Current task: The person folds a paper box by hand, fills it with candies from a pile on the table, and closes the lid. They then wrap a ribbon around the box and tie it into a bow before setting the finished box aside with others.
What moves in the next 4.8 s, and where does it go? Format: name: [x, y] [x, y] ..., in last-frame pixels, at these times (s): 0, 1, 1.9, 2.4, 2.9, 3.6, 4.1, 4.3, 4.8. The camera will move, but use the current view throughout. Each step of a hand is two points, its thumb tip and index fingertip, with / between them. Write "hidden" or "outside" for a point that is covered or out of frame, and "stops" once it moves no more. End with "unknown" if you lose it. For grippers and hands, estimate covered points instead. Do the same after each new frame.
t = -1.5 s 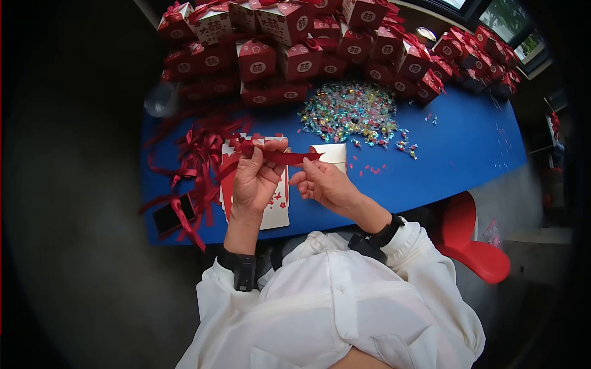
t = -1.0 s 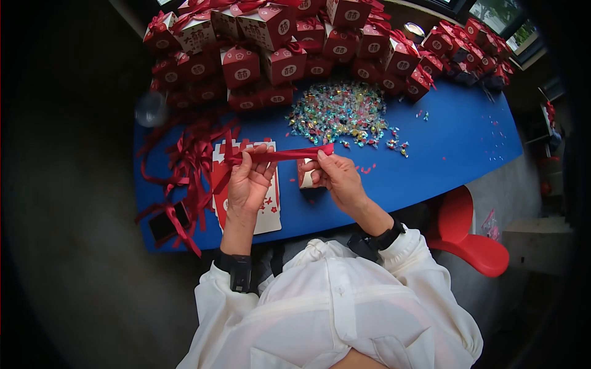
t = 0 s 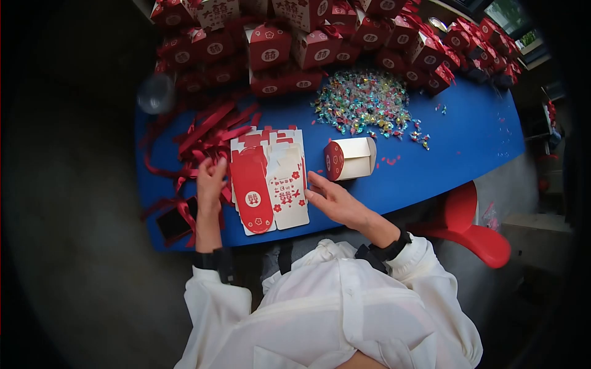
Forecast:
stack of flat red and white box blanks: [269, 180] [254, 165] [251, 164] [255, 163] [254, 161] [254, 161] [258, 162] [268, 162] [270, 172]
left hand: [225, 158]/[216, 158] [240, 166]/[255, 161] [240, 175]/[249, 162] [256, 172]/[246, 153] [260, 169]/[243, 147] [258, 170]/[244, 149] [264, 170]/[247, 146] [294, 181]/[272, 149] [230, 147]/[224, 131]
right hand: [307, 188]/[304, 170] [249, 207]/[266, 157] [255, 192]/[268, 155] [254, 195]/[266, 155] [253, 199]/[264, 155] [262, 176]/[266, 157] [271, 168]/[265, 153] [292, 170]/[277, 165] [309, 190]/[307, 178]

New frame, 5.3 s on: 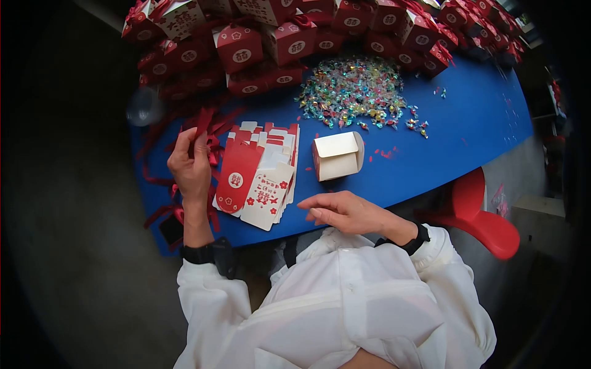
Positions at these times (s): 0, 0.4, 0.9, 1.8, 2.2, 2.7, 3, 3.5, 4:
red satin ribbon: [199, 129] [403, 183] [452, 163] [403, 152] [402, 151] stops
left hand: [208, 137]/[208, 133] [391, 191]/[394, 176] [342, 164]/[343, 144] [344, 161]/[340, 140] [348, 163]/[348, 145] [353, 159]/[345, 149] [355, 159]/[352, 156] [355, 159]/[356, 151] [354, 157]/[356, 153]
right hand: [315, 214]/[303, 205] [440, 140]/[424, 135] [412, 140]/[402, 125] [354, 146]/[348, 139] [349, 146]/[345, 134] [367, 116]/[357, 122] [369, 144]/[367, 151] [367, 160]/[370, 168] [364, 159]/[373, 165]

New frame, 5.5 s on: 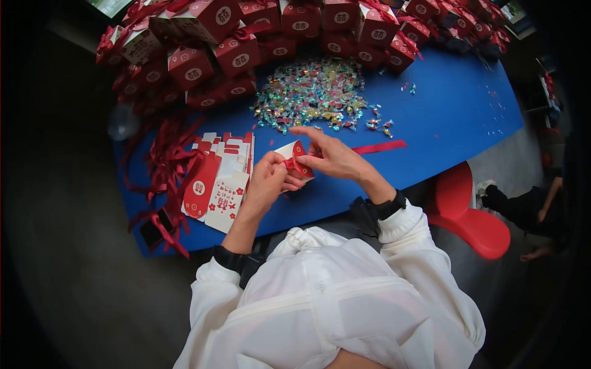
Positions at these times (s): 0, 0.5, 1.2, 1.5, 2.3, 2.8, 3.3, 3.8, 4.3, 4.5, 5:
red satin ribbon: [346, 152] [307, 167] [308, 164] [323, 166] [319, 167] [324, 167] [334, 167] [332, 169] stops
left hand: [286, 161]/[289, 161] [250, 167]/[257, 169] [285, 178]/[278, 164] [268, 178]/[269, 166] [270, 177]/[269, 170] [246, 197]/[215, 174] [245, 189]/[228, 173] [268, 175]/[272, 169] [270, 175]/[273, 170] [270, 176]/[274, 170] [271, 171]/[273, 169]
right hand: [303, 159]/[298, 143] [311, 160]/[308, 147] [294, 161]/[294, 163] [284, 165]/[287, 168] [276, 168]/[281, 168] [279, 169]/[282, 169] [282, 166]/[286, 167] [282, 168]/[285, 171] stops

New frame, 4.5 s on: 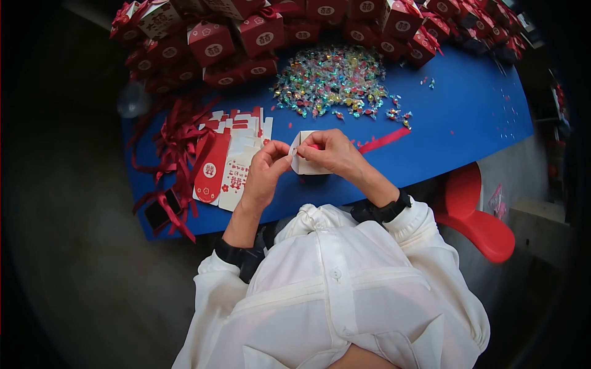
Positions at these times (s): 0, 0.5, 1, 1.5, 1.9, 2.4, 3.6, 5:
red satin ribbon: [353, 151] [351, 152] [318, 151] [330, 153] [321, 151] [304, 155] [319, 147] [328, 145]
left hand: [291, 157]/[294, 152] [292, 151]/[293, 150] [271, 143]/[279, 143] [293, 142]/[297, 147] [285, 139]/[288, 142] [273, 134]/[277, 136] [316, 152]/[327, 146] [307, 145]/[315, 143]
right hand: [302, 150]/[306, 153] [299, 149]/[302, 153] [310, 141]/[306, 142] [325, 163]/[331, 138] [314, 167]/[317, 142] [314, 163]/[313, 144] [321, 145]/[313, 130] [326, 154]/[325, 138]

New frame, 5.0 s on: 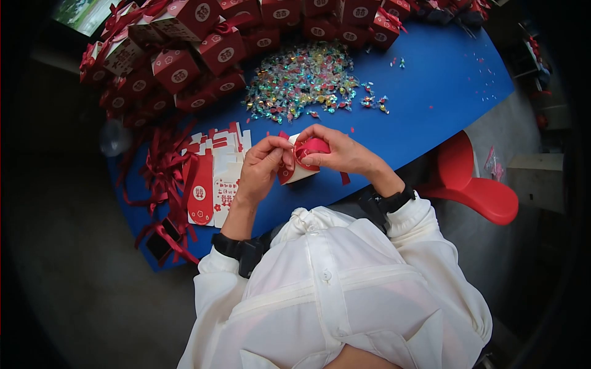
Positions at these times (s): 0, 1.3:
red satin ribbon: [305, 148] [293, 165]
left hand: [284, 151]/[291, 148] [296, 156]/[295, 151]

